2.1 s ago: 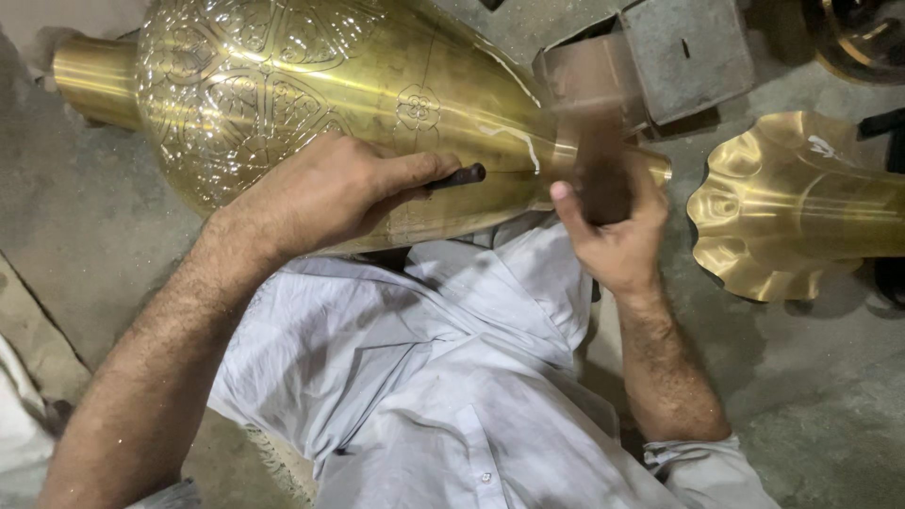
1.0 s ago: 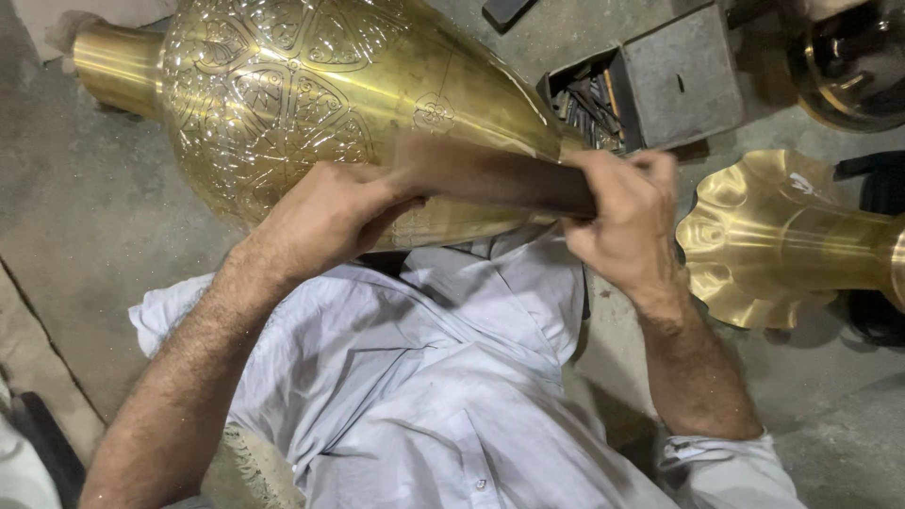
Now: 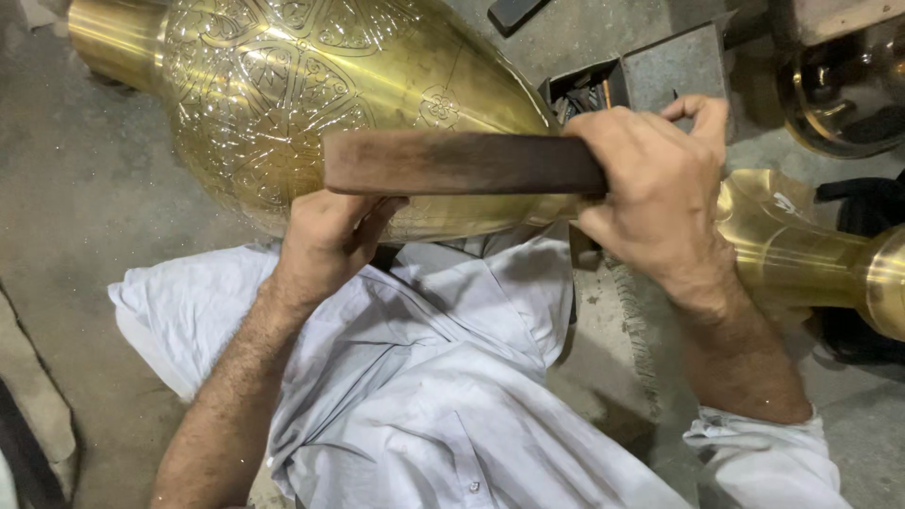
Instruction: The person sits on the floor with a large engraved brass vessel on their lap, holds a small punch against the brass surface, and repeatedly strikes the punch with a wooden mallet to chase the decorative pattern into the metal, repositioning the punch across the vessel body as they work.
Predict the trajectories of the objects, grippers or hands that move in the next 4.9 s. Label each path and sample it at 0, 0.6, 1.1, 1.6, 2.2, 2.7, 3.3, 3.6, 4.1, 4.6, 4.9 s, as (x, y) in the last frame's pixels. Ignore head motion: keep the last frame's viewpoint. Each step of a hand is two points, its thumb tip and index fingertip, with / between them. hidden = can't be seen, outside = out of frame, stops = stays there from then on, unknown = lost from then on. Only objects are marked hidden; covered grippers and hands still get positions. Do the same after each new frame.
small dark metal punch: hidden hidden (399, 138) (403, 146) (408, 155) hidden hidden hidden (437, 171) (448, 181) (453, 186)
flat wooden mallet: (467, 164) (449, 181) (518, 125) (433, 104) (408, 71) (425, 131) (432, 121) (448, 139) (527, 159) (495, 168) (601, 155)
left hand: (395, 207)/(396, 183) (381, 218)/(383, 203) (411, 170)/(397, 121) (408, 177)/(398, 144) (414, 180)/(408, 148) (416, 186)/(411, 160) (423, 193)/(422, 174) (422, 196)/(422, 177) (428, 200)/(430, 170) (422, 208)/(444, 181) (416, 211)/(448, 184)
right hand: (559, 184)/(577, 138) (568, 179)/(560, 136) (574, 180)/(581, 125) (583, 133)/(577, 73) (552, 119)/(525, 68) (547, 143)/(527, 86) (544, 152)/(524, 85) (562, 157)/(545, 104) (569, 166)/(566, 122) (546, 178)/(561, 133) (535, 188)/(563, 151)

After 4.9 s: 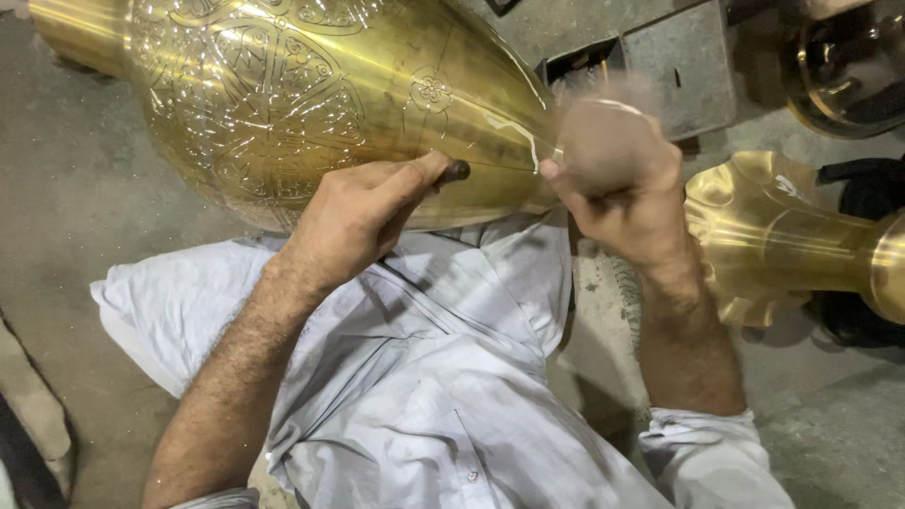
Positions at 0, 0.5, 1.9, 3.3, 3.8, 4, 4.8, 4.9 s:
large engraved brass vessel: (331, 96) (331, 96) (331, 96) (331, 96) (331, 96) (349, 94) (348, 102) (350, 102)
small dark metal punch: (448, 174) hidden (470, 82) (442, 105) (453, 102) (440, 159) (479, 214) (475, 217)
flat wooden mallet: (601, 139) (529, 178) (550, 168) (575, 61) (637, 14) (619, 86) (679, 95) (680, 95)
left hand: (410, 201)/(442, 171) (403, 210)/(451, 171) (454, 119)/(469, 85) (442, 135)/(450, 86) (467, 135)/(452, 83) (463, 182)/(444, 135) (487, 245)/(471, 201) (485, 245)/(468, 200)
right hand: (533, 175)/(561, 135) (564, 183)/(586, 161) (571, 212)/(592, 178) (616, 100)/(614, 47) (621, 95)/(634, 60) (585, 129)/(592, 106) (627, 97)/(652, 74) (626, 95)/(650, 77)

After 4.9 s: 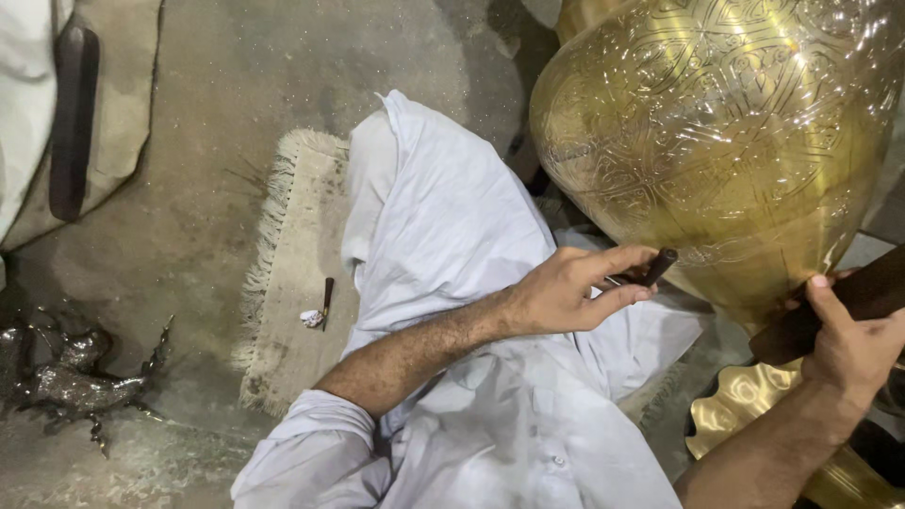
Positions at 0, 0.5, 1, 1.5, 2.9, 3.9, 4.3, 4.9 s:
large engraved brass vessel: (718, 134) (723, 135) (724, 138) (721, 128) (743, 118) stops
small dark metal punch: (653, 271) (667, 266) (673, 255) (706, 198) (785, 235) (795, 224) (803, 211) (799, 199)
flat wooden mallet: (848, 303) (856, 290) (855, 270) (844, 292) (876, 305) (826, 262) (816, 229) outside
left hand: (642, 298)/(657, 254) (652, 293)/(670, 248) (657, 281)/(673, 237) (681, 229)/(723, 177) (737, 235)/(793, 232) (741, 226)/(799, 215) (759, 220)/(813, 205) (753, 214)/(794, 191)
right hand: (806, 269)/(838, 272) (806, 261)/(837, 266) (777, 267)/(800, 266) (746, 304)/(764, 295) (750, 307)/(787, 306) (760, 287)/(796, 281) (774, 273)/(808, 275) (793, 256)/(836, 243)

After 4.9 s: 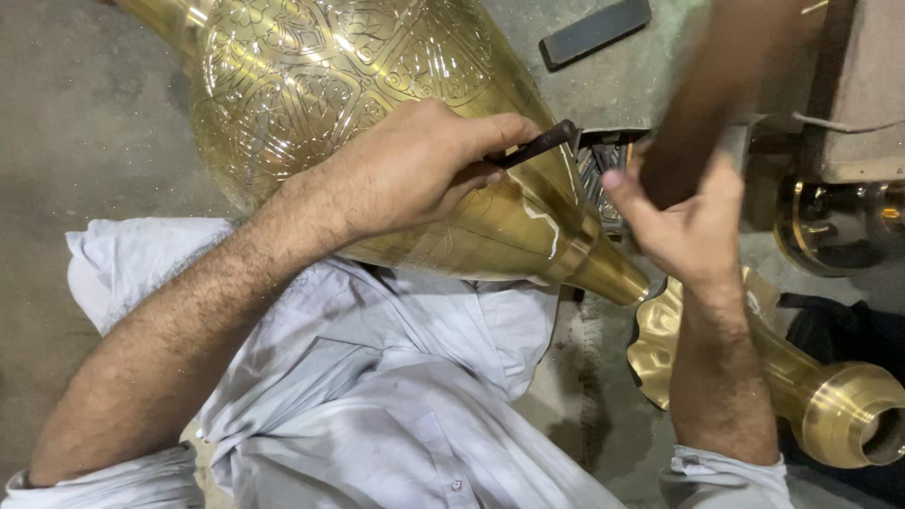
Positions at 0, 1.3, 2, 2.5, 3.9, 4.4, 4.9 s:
large engraved brass vessel: (371, 120) (371, 120) (371, 120) (371, 120) (424, 158) (439, 155) (422, 164)
small dark metal punch: (534, 147) (492, 150) (483, 159) (482, 162) (487, 182) (492, 188) (467, 193)
flat wooden mallet: (707, 99) (709, 71) (694, 68) (700, 59) (661, 87) (661, 103) (664, 103)
left hand: (502, 179)/(528, 141) (475, 185)/(494, 135) (461, 193)/(480, 141) (464, 195)/(479, 147) (494, 226)/(472, 172) (496, 231)/(476, 173) (474, 235)/(454, 174)
right hand: (609, 185)/(638, 156) (602, 145)/(630, 115) (596, 138)/(627, 109) (597, 146)/(635, 101) (609, 173)/(628, 141) (618, 177)/(637, 148) (610, 173)/(632, 135)

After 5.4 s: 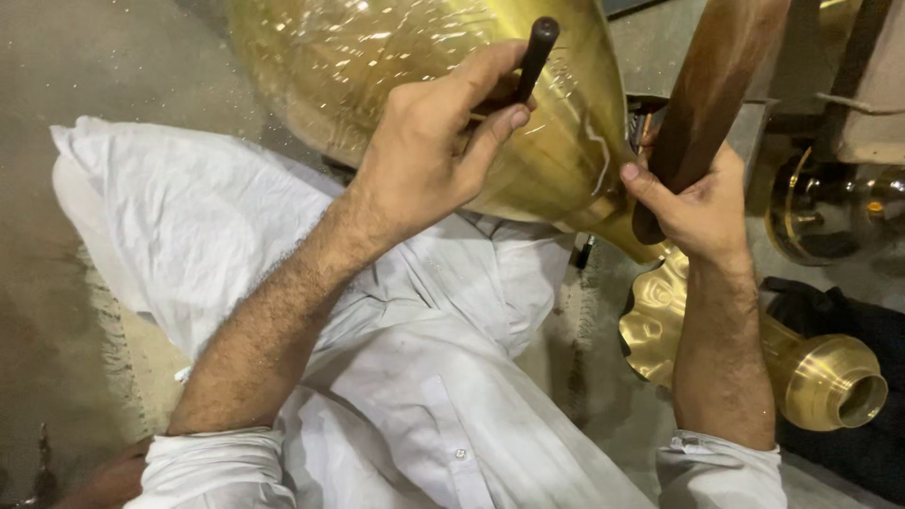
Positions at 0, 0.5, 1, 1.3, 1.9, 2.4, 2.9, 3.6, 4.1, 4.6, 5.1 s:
large engraved brass vessel: (438, 71) (447, 32) stops
small dark metal punch: (533, 62) (519, 79) (501, 91) (500, 98) (491, 104) (469, 87) (531, 65) (529, 60) (531, 62) (540, 66) (560, 82)
flat wooden mallet: (707, 106) (645, 105) (751, 83) (613, 57) (719, 76) (679, 68) (629, 66) (592, 98) (715, 57) (660, 49) (620, 41)
left hand: (520, 116)/(516, 52) (504, 120)/(521, 57) (482, 130)/(501, 72) (475, 134)/(497, 80) (471, 138)/(491, 82) (466, 127)/(476, 67) (506, 112)/(537, 48) (515, 101)/(534, 46) (512, 104)/(527, 47) (514, 112)/(539, 53) (533, 119)/(559, 68)
right hand: (625, 169)/(651, 144) (649, 165)/(678, 133) (671, 104)/(713, 40) (654, 114)/(677, 65) (672, 139)/(691, 71) (648, 121)/(694, 86) (640, 130)/(669, 100) (628, 160)/(645, 111) (664, 95)/(700, 34) (657, 95)/(684, 45) (639, 111)/(678, 73)

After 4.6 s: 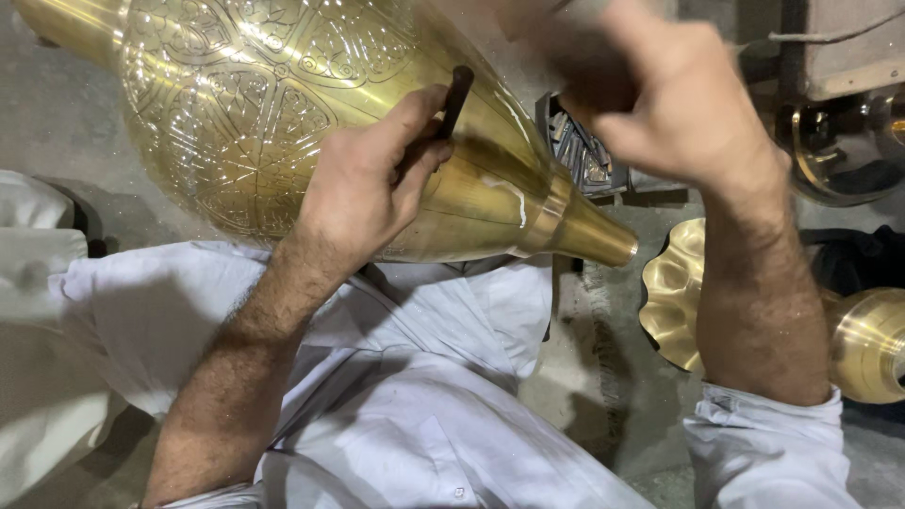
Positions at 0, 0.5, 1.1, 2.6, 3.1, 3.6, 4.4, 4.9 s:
small dark metal punch: (454, 103) (476, 113) (490, 128) (513, 170) (515, 175) (511, 181) (500, 188) (424, 146)
flat wooden mallet: (573, 49) (534, 52) (557, 91) (587, 172) (636, 195) (699, 209) (631, 193) (565, 133)
left hand: (446, 150)/(447, 93) (463, 153)/(470, 102) (471, 163)/(485, 125) (463, 181)/(513, 157) (467, 187)/(510, 166) (468, 194)/(495, 173) (456, 194)/(499, 177) (419, 185)/(426, 136)
right hand: (588, 91)/(592, 40) (577, 111)/(601, 65) (583, 140)/(608, 117) (579, 208)/(605, 189) (579, 215)/(603, 200) (577, 223)/(605, 208) (577, 225)/(600, 210) (579, 181)/(600, 153)

